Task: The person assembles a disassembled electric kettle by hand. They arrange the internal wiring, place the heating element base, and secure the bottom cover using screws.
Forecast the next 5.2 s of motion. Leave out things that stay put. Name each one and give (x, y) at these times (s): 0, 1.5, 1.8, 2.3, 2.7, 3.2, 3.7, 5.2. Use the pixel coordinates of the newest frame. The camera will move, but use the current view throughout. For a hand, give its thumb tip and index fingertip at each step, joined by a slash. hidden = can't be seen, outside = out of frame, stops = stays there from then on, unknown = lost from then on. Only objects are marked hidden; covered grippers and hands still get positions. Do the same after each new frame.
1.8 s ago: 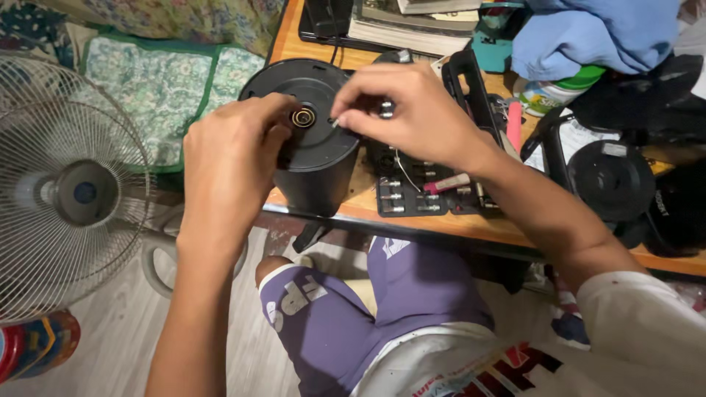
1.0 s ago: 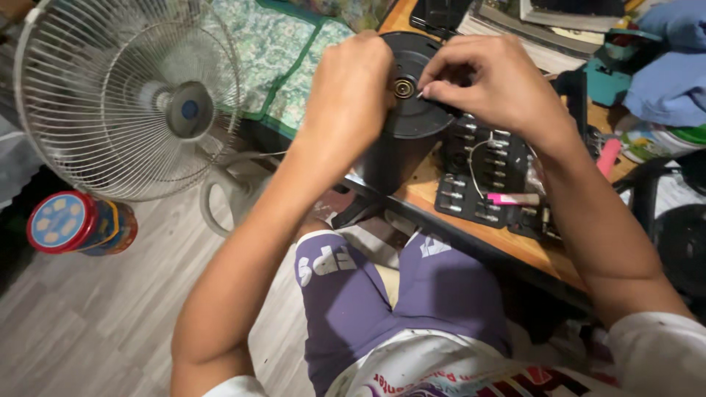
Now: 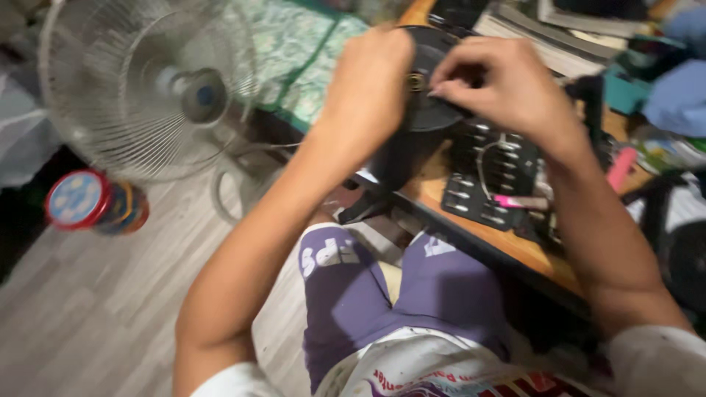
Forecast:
small silver screw: (430, 94) hidden hidden (443, 80) (445, 87) (449, 91) (447, 88) (451, 84)
left hand: (396, 70)/(396, 59) (420, 42)/(411, 34) (437, 50)/(430, 39) (397, 82)/(390, 68) (402, 79)/(392, 65) (425, 56)/(413, 46) (401, 29)/(410, 13) (387, 40)/(408, 24)
right hand: (440, 90)/(438, 79) (447, 51)/(450, 44) (456, 58)/(460, 48) (454, 80)/(448, 69) (457, 82)/(450, 75) (459, 87)/(451, 82) (458, 79)/(450, 71) (453, 74)/(461, 66)

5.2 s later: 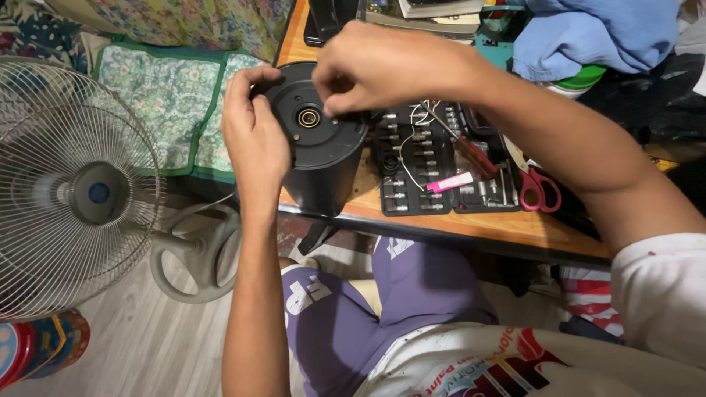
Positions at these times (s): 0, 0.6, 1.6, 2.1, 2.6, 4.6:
left hand: (257, 99)/(271, 78) (260, 98)/(270, 79) (266, 92)/(271, 76) (256, 90)/(264, 76) (258, 91)/(265, 76) (262, 84)/(258, 95)
right hand: (331, 111)/(336, 101) (331, 122)/(340, 106) (326, 116)/(340, 101) (333, 114)/(336, 106) (320, 116)/(333, 99) (379, 192)/(383, 186)

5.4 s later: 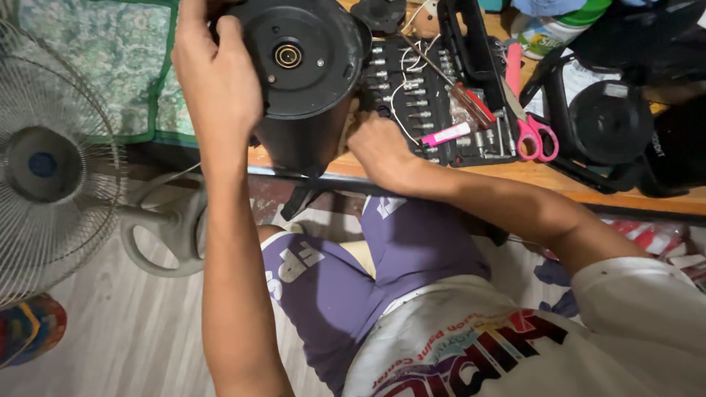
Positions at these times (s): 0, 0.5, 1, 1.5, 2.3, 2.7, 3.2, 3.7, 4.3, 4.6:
small silver screw: hidden (362, 8) (314, 18) (264, 17) (258, 27) stops
left hand: (223, 20)/outside (219, 25)/(231, 5) (222, 24)/(232, 5) (211, 27)/(228, 5) stops
right hand: (370, 150)/(368, 145) (370, 10)/(375, 2) (318, 36)/outside (278, 22)/outside (280, 25)/(263, 18) (268, 30)/(270, 17) (273, 25)/(268, 15) (271, 28)/(273, 16) (266, 25)/(275, 7) (271, 26)/(270, 16)

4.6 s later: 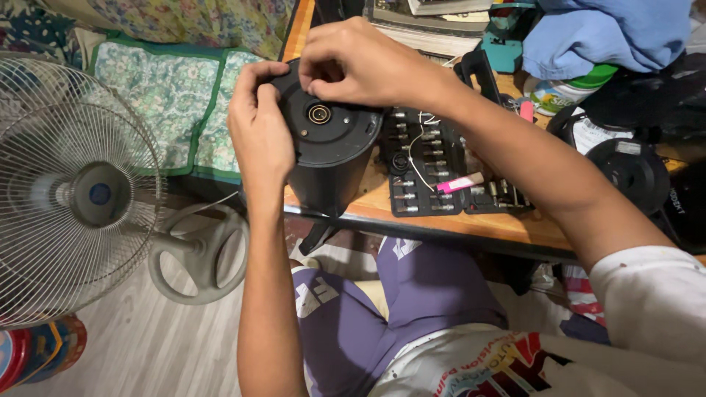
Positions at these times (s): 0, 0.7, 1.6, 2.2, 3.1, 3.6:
small silver screw: (309, 92) (308, 93) (311, 96) (292, 112) (277, 169) (277, 169)
left hand: (266, 86)/(280, 70) (266, 87)/(280, 72) (262, 90)/(275, 75) (240, 111)/(239, 100) outside outside
right hand: (314, 89)/(314, 81) (309, 92)/(314, 78) (313, 89)/(311, 82) (308, 88)/(304, 80) (329, 356)/(274, 353) (337, 344)/(279, 352)

